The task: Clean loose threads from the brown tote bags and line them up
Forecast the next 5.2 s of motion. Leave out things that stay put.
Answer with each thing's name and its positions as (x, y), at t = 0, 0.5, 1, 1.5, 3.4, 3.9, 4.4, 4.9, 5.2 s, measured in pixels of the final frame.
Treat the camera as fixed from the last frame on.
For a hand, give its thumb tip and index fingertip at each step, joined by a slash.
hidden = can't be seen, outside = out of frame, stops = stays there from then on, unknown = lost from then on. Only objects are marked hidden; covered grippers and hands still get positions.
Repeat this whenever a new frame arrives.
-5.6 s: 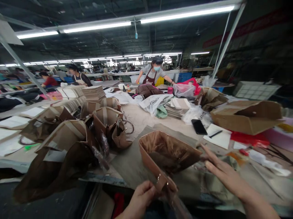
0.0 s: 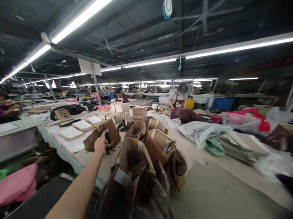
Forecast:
brown tote bag: (102, 136) (101, 125) hidden hidden outside outside outside outside outside
left hand: (108, 135)/(108, 141) (101, 55)/(114, 64) unknown

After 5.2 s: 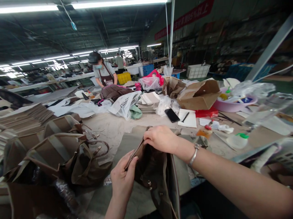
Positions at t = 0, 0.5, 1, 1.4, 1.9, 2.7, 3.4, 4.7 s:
brown tote bag: (156, 175) (157, 174) (155, 172) (155, 172) (155, 170) (154, 167) (153, 166) (154, 160)
left hand: (135, 160)/(135, 153) (137, 159)/(136, 153) (138, 159)/(137, 153) (138, 158)/(137, 150) (136, 156)/(135, 153) (140, 141)/(136, 150) (141, 142)/(136, 149) (145, 132)/(142, 137)
right hand: (146, 141)/(146, 141) (146, 141)/(147, 140) (147, 140)/(146, 138) (147, 138)/(147, 137) (148, 138)/(148, 138) (152, 131)/(147, 127) (150, 129)/(150, 131) (152, 126)/(150, 119)

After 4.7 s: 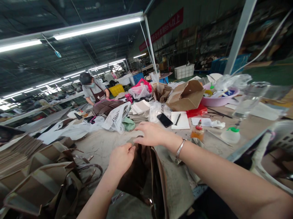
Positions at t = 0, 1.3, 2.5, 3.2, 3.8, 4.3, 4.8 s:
brown tote bag: (144, 179) (143, 179) (143, 174) (144, 176) (142, 185) (144, 193) (145, 185)
left hand: (133, 147)/(131, 153) (132, 148)/(132, 152) (138, 141)/(139, 142) (138, 138)/(136, 142) unknown
right hand: (137, 141)/(135, 133) (138, 139)/(141, 138) (148, 141)/(147, 129) (192, 217)/(180, 191) outside/(172, 196) (197, 182)/(178, 170) (169, 162)/(167, 148)

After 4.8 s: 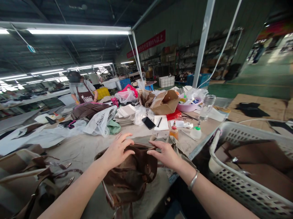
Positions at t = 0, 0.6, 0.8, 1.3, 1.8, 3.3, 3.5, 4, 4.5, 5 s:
brown tote bag: (129, 173) (130, 170) (130, 170) (130, 170) (131, 169) (131, 169) (131, 169) (130, 169) (131, 167) (130, 166)
left hand: (133, 150)/(134, 146) (135, 149)/(133, 147) (135, 148)/(132, 148) (135, 145)/(132, 146) stops
right hand: (149, 153)/(148, 143) (149, 146)/(147, 145) (149, 146)/(147, 147) (149, 146)/(149, 151) (147, 153)/(147, 147) (138, 146)/(144, 147) (138, 144)/(143, 147) (147, 153)/(140, 143) (139, 152)/(136, 145) (146, 152)/(143, 147)

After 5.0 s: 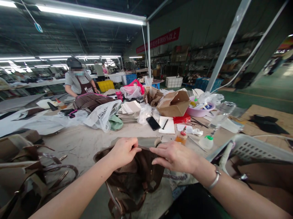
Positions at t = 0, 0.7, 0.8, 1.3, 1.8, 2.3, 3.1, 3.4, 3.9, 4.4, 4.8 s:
brown tote bag: (134, 176) (134, 177) (134, 176) (134, 176) (131, 178) (132, 178) (140, 176) (143, 176) (146, 174) stops
left hand: (140, 148)/(136, 150) (140, 149)/(135, 151) (139, 149)/(135, 151) (140, 149)/(136, 150) (136, 147)/(134, 145) (128, 147)/(128, 143) (135, 143)/(133, 144) (139, 141)/(136, 143) (139, 140)/(137, 143) (138, 141)/(137, 142) (127, 160)/(114, 133)
right hand: (156, 163)/(151, 154) (150, 160)/(147, 153) (147, 159)/(145, 153) (161, 146)/(160, 143) (145, 148)/(150, 151) (148, 147)/(152, 151) (156, 147)/(160, 151) (159, 147)/(163, 151) (160, 145)/(163, 152) (149, 146)/(153, 147) (149, 144)/(154, 148)

